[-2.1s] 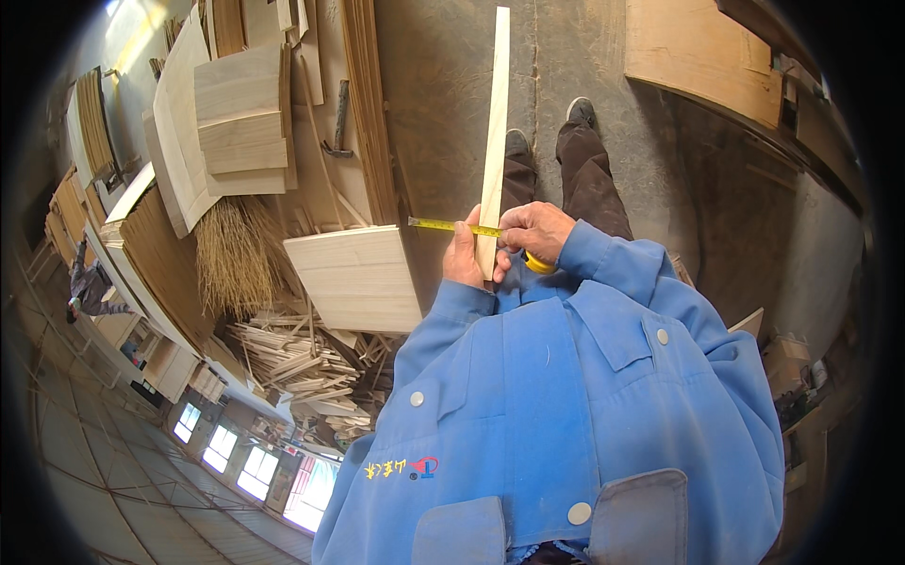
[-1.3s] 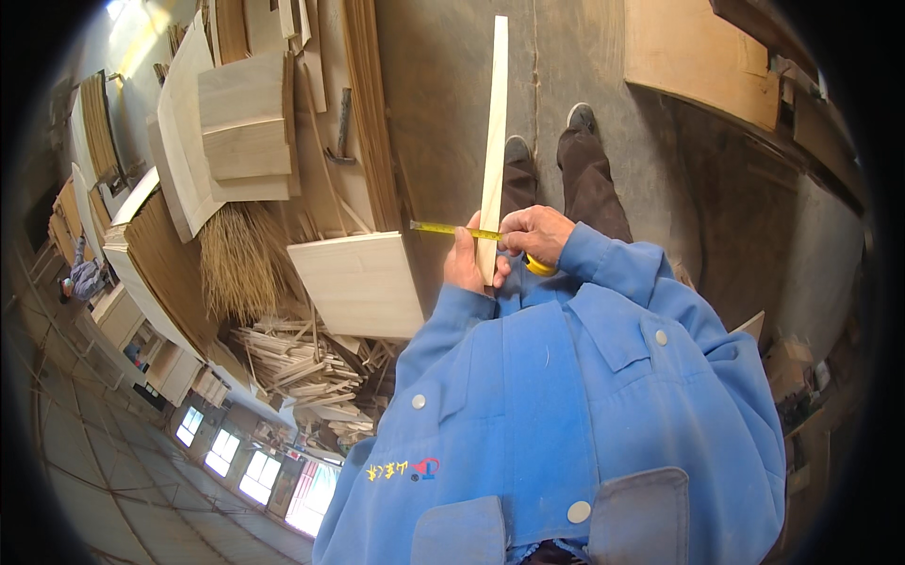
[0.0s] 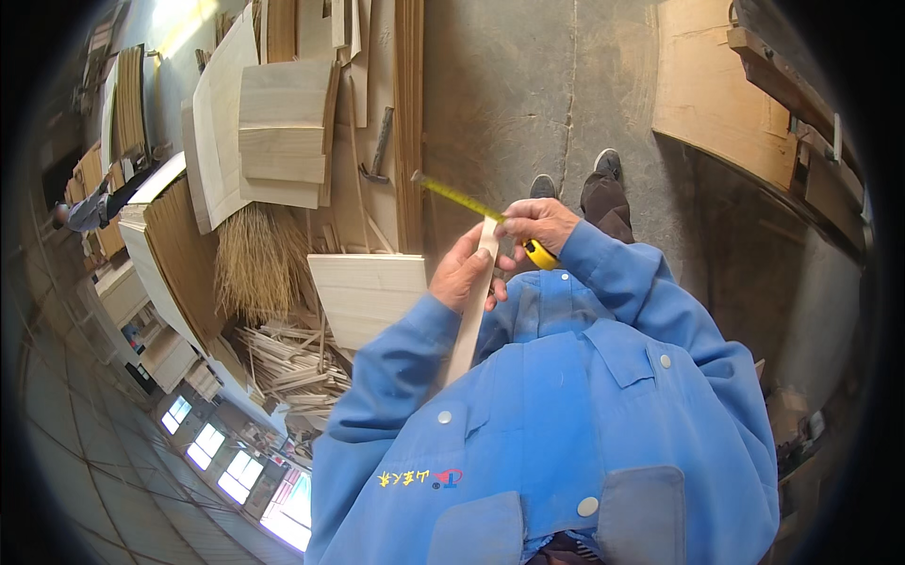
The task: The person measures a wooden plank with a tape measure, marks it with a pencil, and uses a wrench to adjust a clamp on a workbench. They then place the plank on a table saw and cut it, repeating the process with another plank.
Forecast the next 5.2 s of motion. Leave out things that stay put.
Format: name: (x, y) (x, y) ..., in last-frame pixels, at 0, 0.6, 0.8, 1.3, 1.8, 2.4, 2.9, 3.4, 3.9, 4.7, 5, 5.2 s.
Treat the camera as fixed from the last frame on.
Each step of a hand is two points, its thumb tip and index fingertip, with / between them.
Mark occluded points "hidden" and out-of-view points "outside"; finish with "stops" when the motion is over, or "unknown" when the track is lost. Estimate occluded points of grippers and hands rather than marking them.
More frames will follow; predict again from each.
narrow wooden strip: (472, 308) (491, 289) (491, 290) (492, 293) (493, 295) (491, 293) (489, 290) (487, 284) (501, 229) (697, 270) (772, 257) (804, 275)
yellow tape measure: (540, 254) (552, 267) (553, 268) (552, 271) (553, 273) (550, 270) (547, 268) (543, 267) (598, 267) (694, 296) (747, 281) (768, 303)
left hand: (487, 249)/(493, 222) (478, 236)/(497, 222) (479, 235)/(499, 224) (479, 240)/(498, 228) (480, 245)/(498, 231) (477, 243)/(496, 230) (476, 240)/(497, 228) (472, 242)/(484, 232) (479, 168)/(488, 167) (682, 284)/(688, 267) (690, 269)/(700, 255) (691, 259)/(700, 246)
right hand: (508, 227)/(502, 232) (516, 252)/(512, 256) (516, 253)/(513, 257) (519, 255)/(514, 260) (518, 259)/(515, 264) (515, 256)/(513, 262) (514, 255)/(511, 260) (505, 254)/(500, 253) (540, 195)/(530, 195) (652, 218)/(638, 218) (736, 233)/(727, 229) (763, 264)/(754, 262)

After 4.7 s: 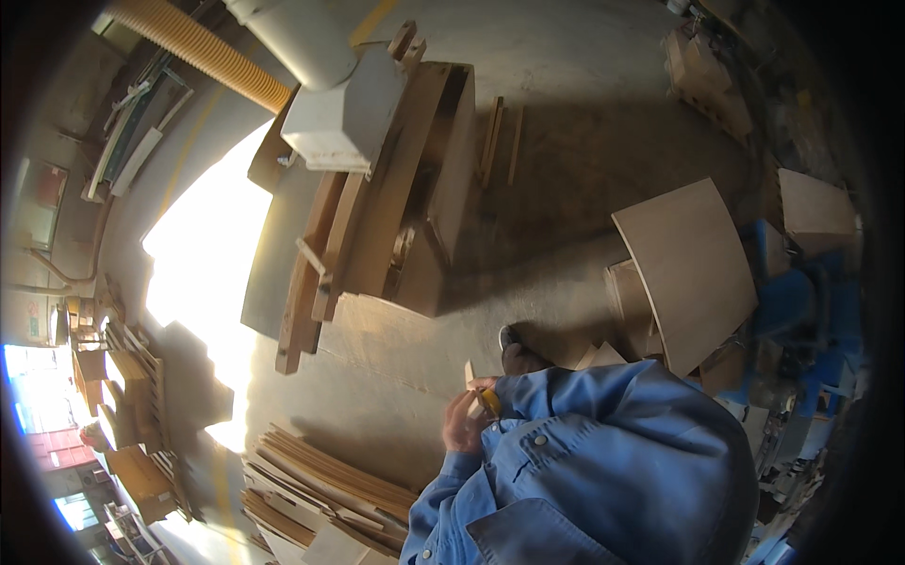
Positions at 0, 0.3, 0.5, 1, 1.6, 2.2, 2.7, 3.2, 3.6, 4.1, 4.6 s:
narrow wooden strip: (472, 393) (511, 212) (519, 155) hidden hidden hidden hidden hidden hidden hidden hidden
yellow tape measure: (489, 403) (517, 279) (538, 240) (608, 363) (704, 299) stops
large square wooden board: (686, 271) (686, 271) (686, 271) (686, 271) (686, 271) (691, 275) (702, 282) (696, 273) (695, 272) (689, 268) (689, 268)
large adjustable wrench: hidden hidden hidden hidden (733, 340) (733, 340) (733, 340) (725, 348) (738, 346) (689, 380) (533, 387)
left hand: (480, 411)/(474, 396) (488, 380)/(478, 365) (485, 370)/(477, 356) (494, 358)/(493, 348) (460, 351)/(463, 351) (619, 306)/(617, 314) (638, 303)/(636, 308) (623, 303)/(623, 304) (620, 322)/(618, 320) (620, 348)/(616, 347) (317, 294)/(319, 286)
right hand: (466, 384)/(464, 399) (494, 265)/(495, 272) (519, 226)/(520, 234) (603, 353)/(594, 356) (678, 346)/(684, 347) (669, 343)/(661, 341) (668, 342)/(660, 345) (683, 358)/(679, 353) (714, 346)/(711, 340) (698, 365)/(693, 358) (558, 357)/(546, 352)

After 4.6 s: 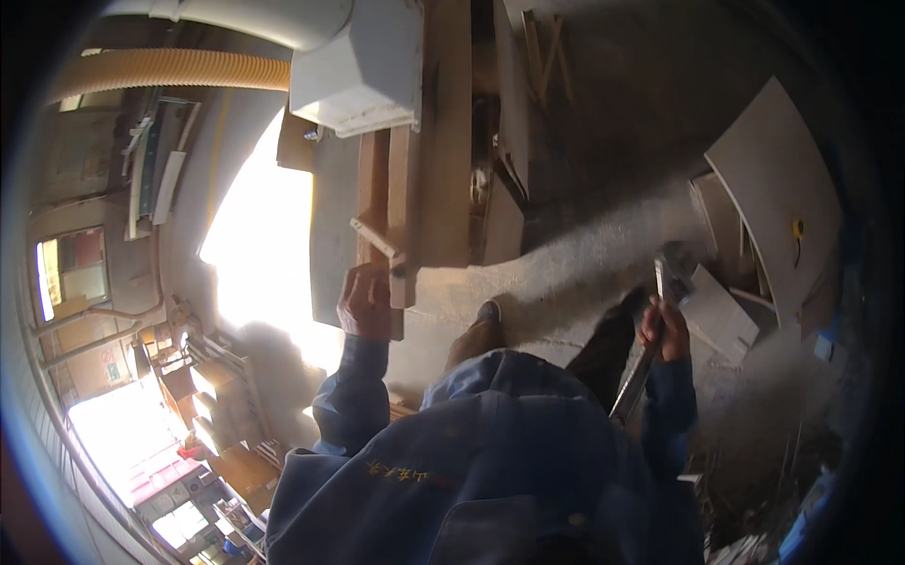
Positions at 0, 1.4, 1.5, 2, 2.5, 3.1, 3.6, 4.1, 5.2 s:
large adjustable wrench: (649, 346) (484, 352) (520, 341) (766, 295) (792, 277) stops
yellow pencil: (820, 284) (820, 284) (820, 284) (820, 284) (820, 284) hidden hidden hidden (432, 297)
left hand: (391, 278)/(392, 270) (397, 252)/(398, 241) (398, 246)/(401, 246) (378, 253)/(374, 242) (428, 222)/(417, 213) (400, 245)/(391, 235) (356, 310)/(351, 289) (386, 291)/(385, 266) (391, 288)/(395, 278)
right hand: (669, 304)/(655, 299) (489, 303)/(488, 311) (529, 295)/(525, 299) (752, 278)/(745, 274) (780, 274)/(778, 272) (801, 292)/(803, 298) (808, 280)/(811, 281) (781, 262)/(783, 258) (429, 295)/(432, 289)

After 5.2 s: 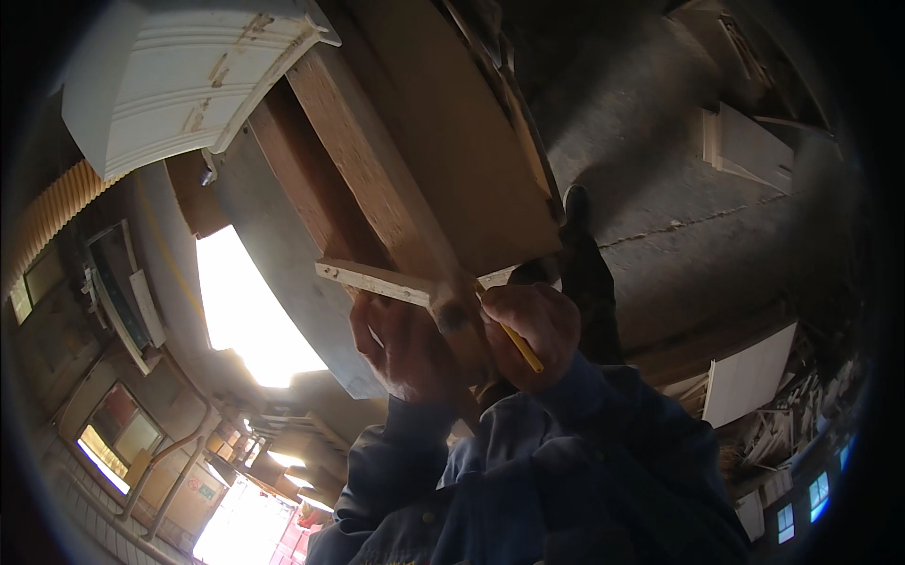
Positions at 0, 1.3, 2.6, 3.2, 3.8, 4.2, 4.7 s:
large adjustable wrench: hidden hidden hidden hidden (831, 164) (687, 312) (633, 367)
yellow pencil: (511, 333) (587, 322) hidden hidden hidden hidden hidden
left hand: (426, 326)/(423, 310) (429, 327)/(420, 301) (420, 259)/(388, 232) (413, 293)/(386, 270) (405, 328)/(387, 300) (420, 313)/(409, 286) (442, 310)/(424, 279)
right hand: (490, 315)/(494, 309) (565, 320)/(572, 309) (820, 103)/(823, 110) (811, 94)/(812, 106) (821, 157)/(818, 145) (695, 267)/(679, 258) (634, 332)/(613, 317)

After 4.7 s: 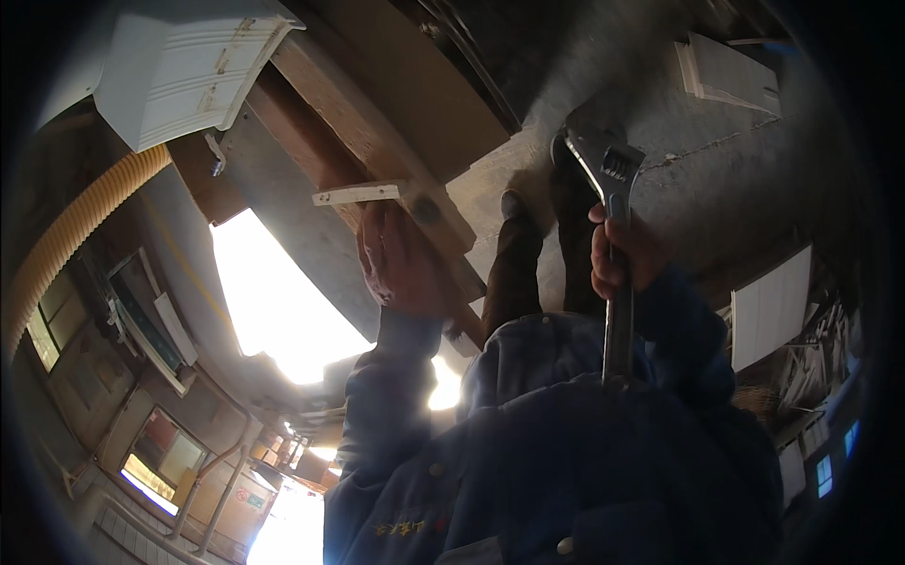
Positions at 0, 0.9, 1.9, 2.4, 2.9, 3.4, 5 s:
large adjustable wrench: (617, 247) (539, 291) (532, 296) (528, 293) (527, 295) stops
right hand: (616, 223)/(595, 215) (528, 282)/(516, 276) (518, 289)/(511, 289) (512, 286)/(509, 285) stops

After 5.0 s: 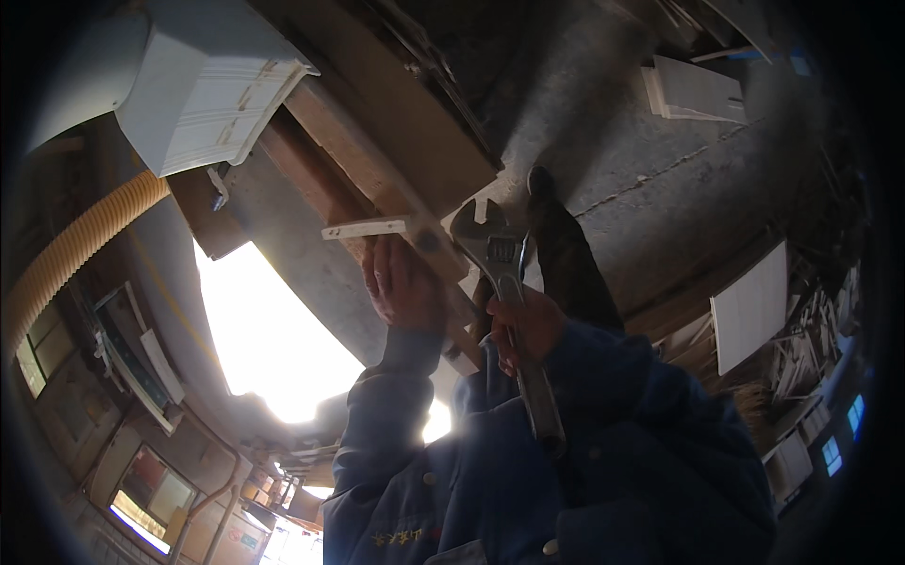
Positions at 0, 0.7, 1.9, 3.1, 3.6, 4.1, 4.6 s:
large square wooden board: hidden outside outside outside hidden outside (593, 130)
large adjustable wrench: (515, 314) (757, 144) hidden hidden hidden hidden hidden
left hand: (424, 265)/(408, 239) (410, 276)/(397, 259) (612, 76)/(591, 66) outside unknown
right hand: (499, 304)/(498, 305) (729, 145)/(717, 148) (729, 4)/outside unknown

